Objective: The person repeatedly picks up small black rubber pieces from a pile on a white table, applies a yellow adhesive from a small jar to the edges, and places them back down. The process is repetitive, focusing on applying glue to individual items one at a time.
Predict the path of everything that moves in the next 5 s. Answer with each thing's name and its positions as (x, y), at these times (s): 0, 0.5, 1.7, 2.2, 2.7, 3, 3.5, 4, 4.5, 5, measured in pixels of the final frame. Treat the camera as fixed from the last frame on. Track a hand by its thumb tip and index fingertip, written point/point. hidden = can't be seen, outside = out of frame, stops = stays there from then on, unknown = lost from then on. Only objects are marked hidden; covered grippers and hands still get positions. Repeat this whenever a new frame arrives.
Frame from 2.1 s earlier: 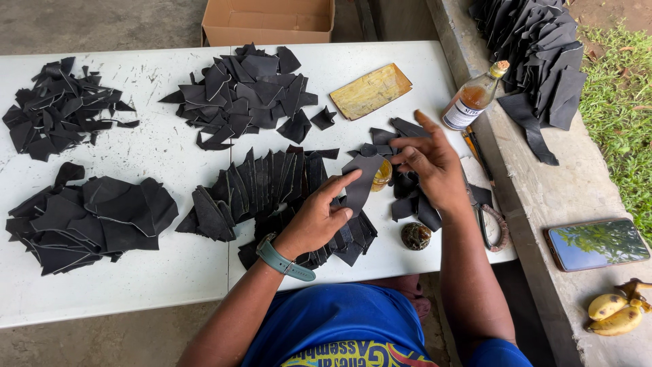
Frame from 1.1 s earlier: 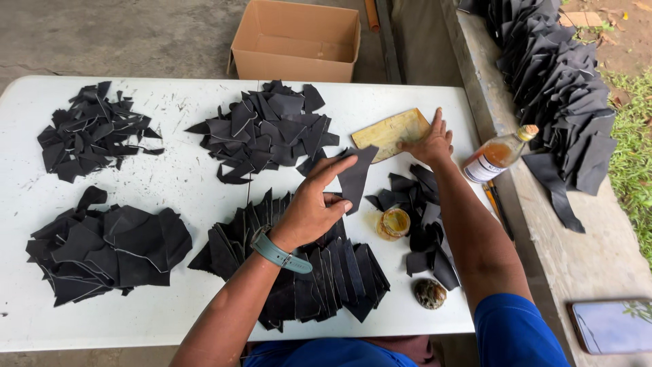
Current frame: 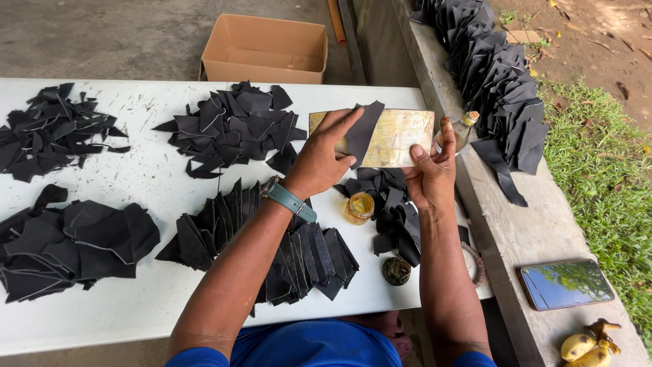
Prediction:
long black rubber piece: (363, 131) (304, 205) (370, 182) (372, 184) (367, 186) (341, 173) (334, 214) (327, 214) (315, 232) (315, 240)
yellow glue-stained rectangular board: (372, 139) (350, 169) stops
small glass jar of yellow glue: (359, 208) (359, 219) (359, 217) (361, 216) (361, 218) (351, 232) stops
left hand: (352, 158)/(362, 106) (299, 230)/(299, 191) (354, 222)/(351, 207) (356, 229)/(356, 204) (356, 232)/(360, 203) (346, 194)/(344, 177) (324, 222)/(333, 206) (325, 228)/(325, 207) (317, 234)/(321, 217) (322, 240)/(325, 215)
right hand: (416, 148)/(444, 121) (368, 237)/(367, 214) (359, 228)/(365, 218) (360, 231)/(374, 217) (371, 218)/(380, 193) (451, 242)/(428, 183) (410, 253)/(368, 202) (386, 249)/(373, 196) (369, 263)/(354, 209) (371, 272)/(341, 210)

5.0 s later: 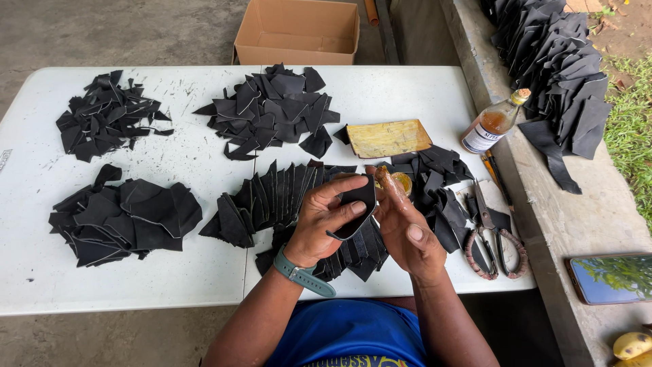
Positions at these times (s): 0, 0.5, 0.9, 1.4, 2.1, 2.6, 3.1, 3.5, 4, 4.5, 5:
long black rubber piece: (356, 206) (347, 197) (335, 186) (400, 157) (404, 159) (402, 162) (376, 167) (369, 184) (362, 175) (361, 187) (351, 194)
left hand: (362, 207)/(365, 181) (352, 201)/(354, 172) (340, 183)/(346, 170) (389, 203)/(385, 178) (394, 205)/(388, 182) (396, 204)/(392, 180) (372, 176)/(379, 153) (373, 195)/(371, 160) (372, 192)/(367, 141) (366, 203)/(363, 151) (356, 209)/(355, 171)
right hand: (414, 234)/(382, 176) (378, 242)/(368, 189) (406, 204)/(404, 178) (402, 207)/(395, 188) (400, 207)/(405, 198) (412, 193)/(416, 169) (455, 222)/(420, 160) (434, 222)/(389, 166) (401, 244)/(398, 202) (385, 229)/(383, 179) (394, 212)/(388, 169)

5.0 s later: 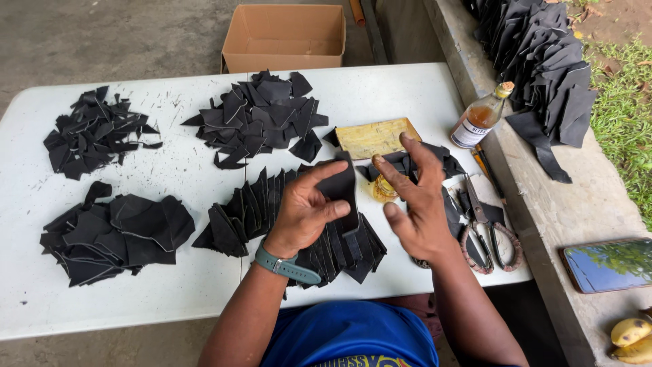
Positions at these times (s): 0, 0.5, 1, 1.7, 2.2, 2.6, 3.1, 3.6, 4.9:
long black rubber piece: (340, 190) (337, 171) (341, 173) (342, 191) (333, 180) (339, 185) (332, 184) (335, 190) (348, 214)
left hand: (346, 205)/(344, 166) (352, 196)/(343, 148) (346, 206)/(344, 154) (341, 211)/(344, 169) (338, 201)/(336, 163) (345, 199)/(344, 167) (341, 202)/(336, 170) (336, 208)/(336, 167) (342, 229)/(349, 190)
right hand: (382, 205)/(375, 162) (369, 225)/(359, 181) (376, 244)/(364, 200) (361, 252)/(350, 211) (403, 195)/(404, 172) (393, 199)/(390, 185) (396, 190)/(392, 182) (385, 197)/(395, 157) (391, 189)/(383, 144)

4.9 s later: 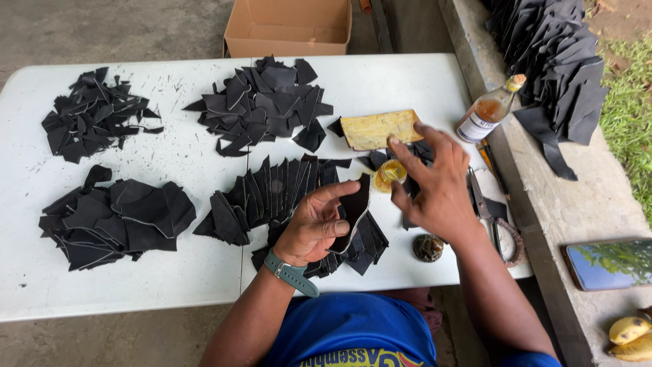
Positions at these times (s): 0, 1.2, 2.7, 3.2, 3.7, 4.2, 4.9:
long black rubber piece: (352, 211) (336, 178) (296, 204) (239, 179) (245, 203) hidden hidden
yellow glue-stained rectangular board: (381, 129) (381, 129) (381, 129) (381, 129) (381, 129) (381, 129) (399, 104)
small black rubber piece: (336, 126) (336, 126) (336, 126) (336, 126) (336, 126) (336, 126) (357, 126)
left hand: (346, 225)/(354, 187) (347, 211)/(339, 153) (334, 217)/(314, 190) (237, 204)/(245, 196) (255, 225)/(250, 206) (319, 210)/(314, 190) (367, 104)/(377, 93)
right hand: (396, 186)/(390, 141) (377, 269)/(365, 250) (352, 193)/(331, 167) (262, 164)/(264, 112) (364, 149)/(364, 111) (424, 154)/(428, 116) (431, 159)/(460, 110)

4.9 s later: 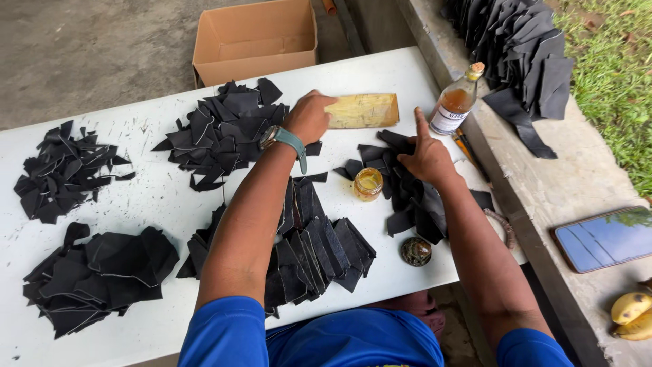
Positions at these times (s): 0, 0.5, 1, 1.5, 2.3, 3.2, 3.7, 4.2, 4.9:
small black rubber piece: (315, 147) (331, 142) (344, 172) (337, 169) (332, 168) (340, 193) (248, 155) (237, 145) (264, 123)
squarish black rubber piece: (265, 166) (265, 166) (265, 166) (265, 166) (265, 166) (265, 166) (265, 166) (265, 166) (282, 148)
left hand: (326, 116)/(334, 103) (333, 138)/(323, 136) (331, 172)/(333, 177) (329, 174)/(330, 162) (335, 182)/(311, 147) (338, 199)/(326, 171) (250, 166)/(237, 149) (237, 152)/(228, 140) (293, 150)/(281, 144)
right hand: (401, 162)/(422, 108) (377, 171)/(392, 135) (337, 181)/(362, 126) (345, 182)/(374, 122) (352, 179)/(375, 145) (368, 203)/(382, 171) (387, 197)/(399, 173) (393, 195)/(401, 174) (410, 190)/(417, 175)

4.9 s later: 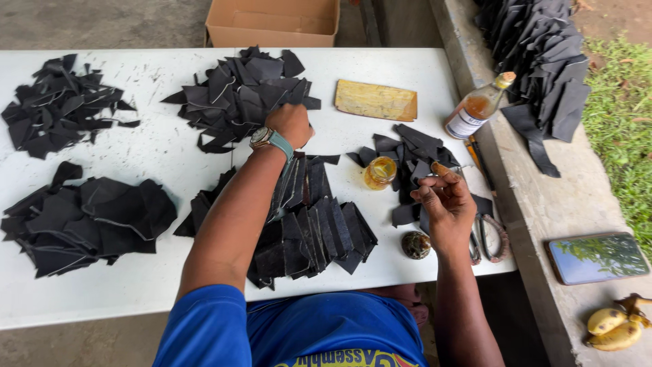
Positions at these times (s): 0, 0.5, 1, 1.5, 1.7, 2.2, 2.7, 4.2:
small glass jar of yellow glue: (379, 172) (379, 172) (379, 172) (379, 172) (379, 172) (377, 172) (379, 185) (379, 185)
squarish black rubber piece: (302, 131) (376, 135) (370, 173) (363, 178) (322, 128) (292, 135) stops
triangular black rubber piece: (362, 156) (362, 156) (362, 156) (362, 156) (362, 156) (362, 156) (376, 149) (345, 151)
left hand: (310, 135)/(299, 127) (356, 157)/(355, 154) (350, 181)/(339, 165) (352, 189)/(352, 169) (314, 139)/(314, 123) (381, 189)/(373, 159) (374, 145)/(372, 130) (339, 139)/(342, 117)
right hand: (426, 189)/(435, 177) (418, 180)/(442, 150) (390, 187)/(416, 151) (381, 193)/(406, 158) (428, 178)/(443, 157) (432, 162)/(441, 134) (437, 145)/(440, 125) (378, 205)/(381, 185)

